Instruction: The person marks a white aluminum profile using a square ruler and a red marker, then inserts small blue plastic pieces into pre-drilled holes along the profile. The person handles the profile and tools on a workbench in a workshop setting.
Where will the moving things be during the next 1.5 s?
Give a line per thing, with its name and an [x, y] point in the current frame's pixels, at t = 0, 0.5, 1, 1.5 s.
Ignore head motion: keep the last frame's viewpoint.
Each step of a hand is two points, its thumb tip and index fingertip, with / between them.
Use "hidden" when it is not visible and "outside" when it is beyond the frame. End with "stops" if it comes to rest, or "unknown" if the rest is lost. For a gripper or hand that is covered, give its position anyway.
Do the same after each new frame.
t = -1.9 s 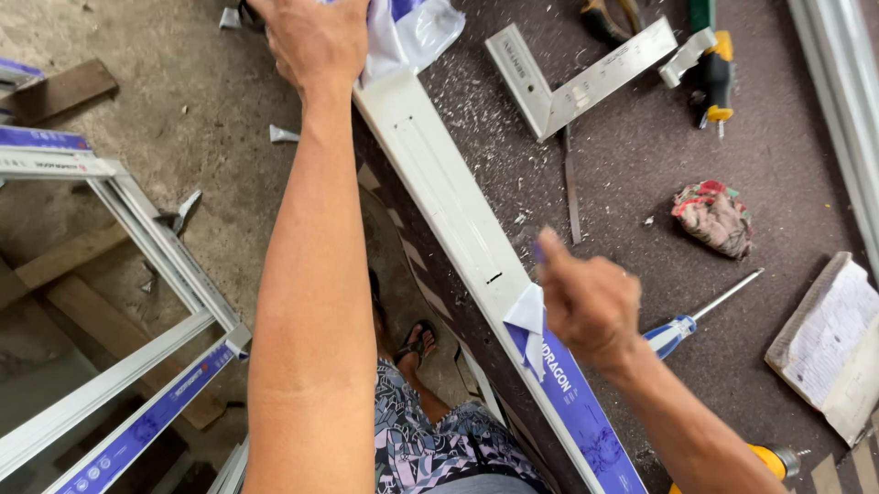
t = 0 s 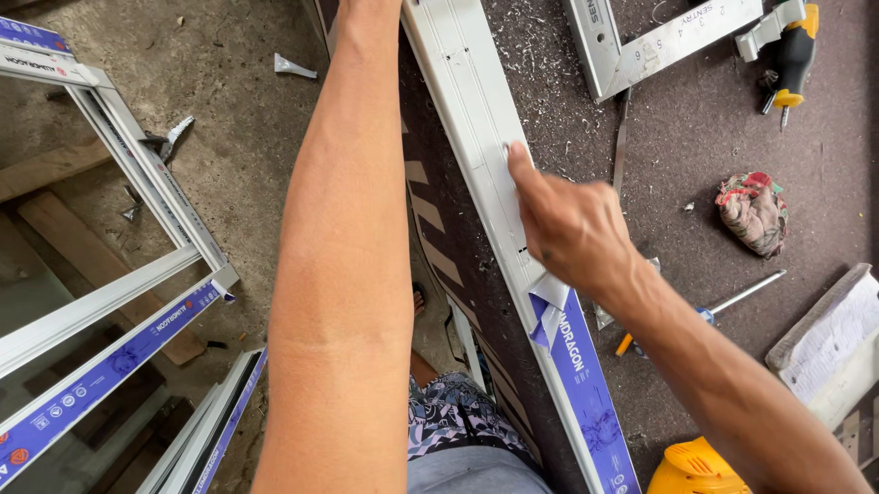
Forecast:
red scoring tool wrapped in blue film: [510, 154] [548, 254] [504, 109] [479, 94]
right hand: [530, 184]/[514, 153] [563, 266]/[557, 232] [513, 126]/[504, 85] [486, 110]/[479, 70]

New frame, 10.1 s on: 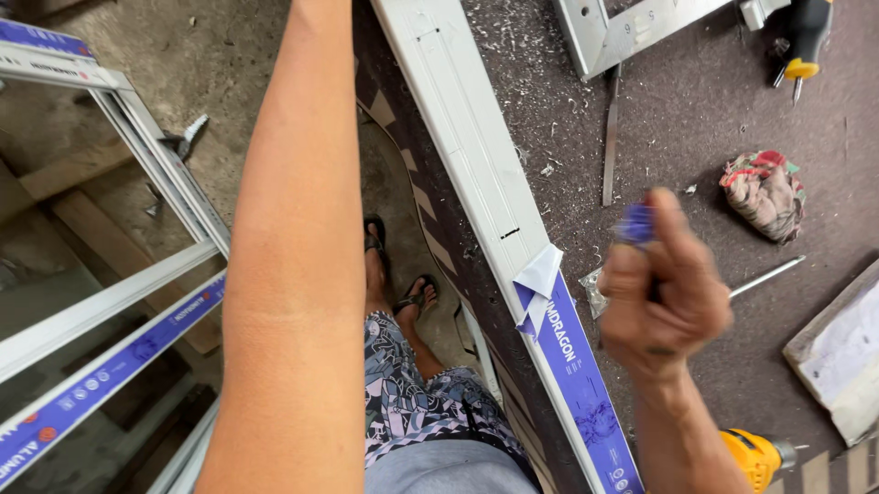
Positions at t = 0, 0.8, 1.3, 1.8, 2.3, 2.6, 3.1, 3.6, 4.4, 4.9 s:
red scoring tool wrapped in blue film: [636, 226] [600, 245] [594, 249] [567, 254] [565, 254] [566, 250] [560, 247] [547, 249] [523, 231] [552, 252]
right hand: [613, 256]/[641, 216] [591, 263]/[617, 230] [587, 264]/[610, 228] [559, 274]/[582, 236] [547, 276]/[579, 248] [552, 275]/[579, 247] [547, 270]/[570, 241] [545, 273]/[565, 248] [558, 274]/[582, 251] [549, 276]/[558, 256]

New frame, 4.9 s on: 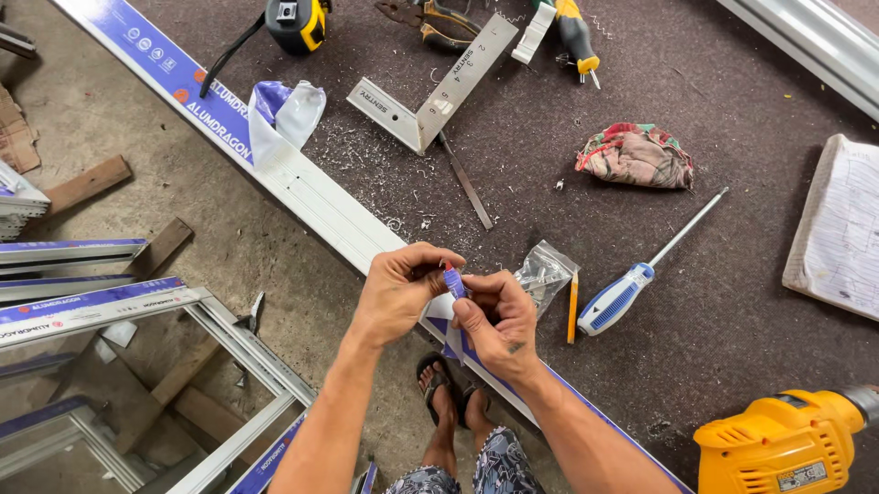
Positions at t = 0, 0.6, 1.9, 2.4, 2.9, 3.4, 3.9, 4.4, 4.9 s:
red scoring tool wrapped in blue film: [455, 284] [456, 278] hidden [469, 267] [469, 280] [462, 282] [460, 281] [457, 280] [454, 291]
left hand: [452, 276]/[460, 262] [444, 272]/[462, 256] [407, 271]/[410, 257] [456, 264]/[471, 253] [462, 278]/[463, 276] [464, 269]/[463, 268] [457, 266]/[455, 263] [448, 274]/[442, 279] [453, 300]/[441, 304]
right hand: [459, 303]/[467, 285] [462, 300]/[476, 272] [455, 298]/[445, 297] [482, 281]/[468, 281] [485, 284]/[475, 302] [479, 293]/[466, 305] [474, 295]/[463, 310] [469, 293]/[459, 303] [461, 303]/[452, 307]

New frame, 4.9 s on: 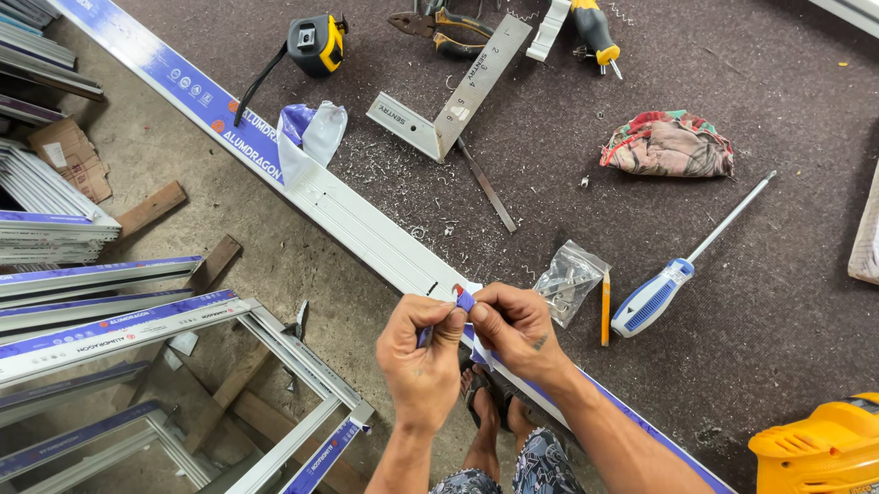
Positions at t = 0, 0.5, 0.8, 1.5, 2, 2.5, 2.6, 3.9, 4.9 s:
red scoring tool wrapped in blue film: [466, 301] [471, 290] [471, 297] [493, 285] [488, 283] [493, 288] [495, 290] [491, 286] [434, 281]
left hand: [462, 311]/[451, 315] [469, 304]/[463, 295] [466, 307]/[463, 295] [493, 303]/[482, 298] [484, 298]/[479, 276] [493, 302]/[488, 303] [493, 301]/[491, 308] [492, 300]/[492, 286] [433, 298]/[437, 290]
right hand: [475, 312]/[467, 316] [474, 306]/[469, 287] [480, 313]/[475, 313] [497, 291]/[502, 291] [496, 293]/[494, 281] [506, 303]/[504, 302] [505, 302]/[504, 303] [509, 294]/[507, 292] [447, 294]/[439, 272]

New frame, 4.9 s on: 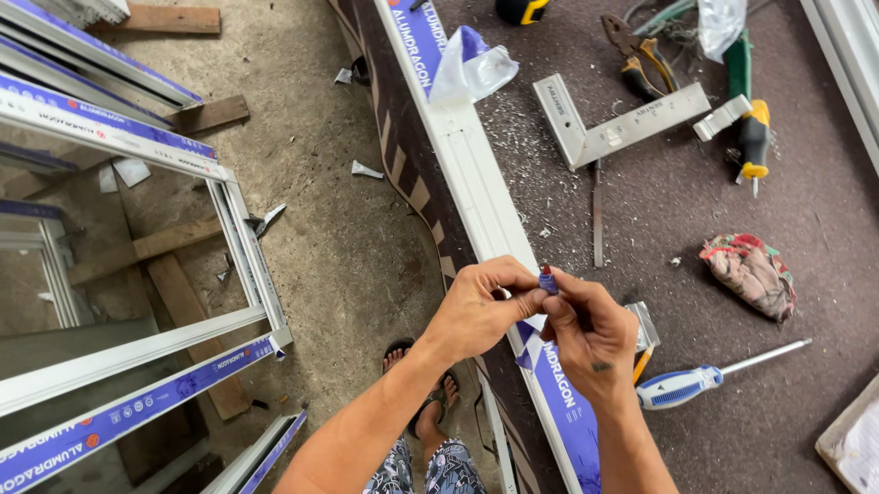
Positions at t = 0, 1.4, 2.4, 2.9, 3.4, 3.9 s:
red scoring tool wrapped in blue film: [548, 284] [455, 147] [465, 208] [512, 280] [484, 200] [439, 151]
left hand: [547, 299]/[548, 293] [427, 70]/[376, 59] unknown
right hand: [550, 301]/[552, 278] [462, 151]/[455, 136] [477, 220]/[464, 205] [525, 294]/[507, 265] [494, 207]/[487, 188] [443, 156]/[436, 139]

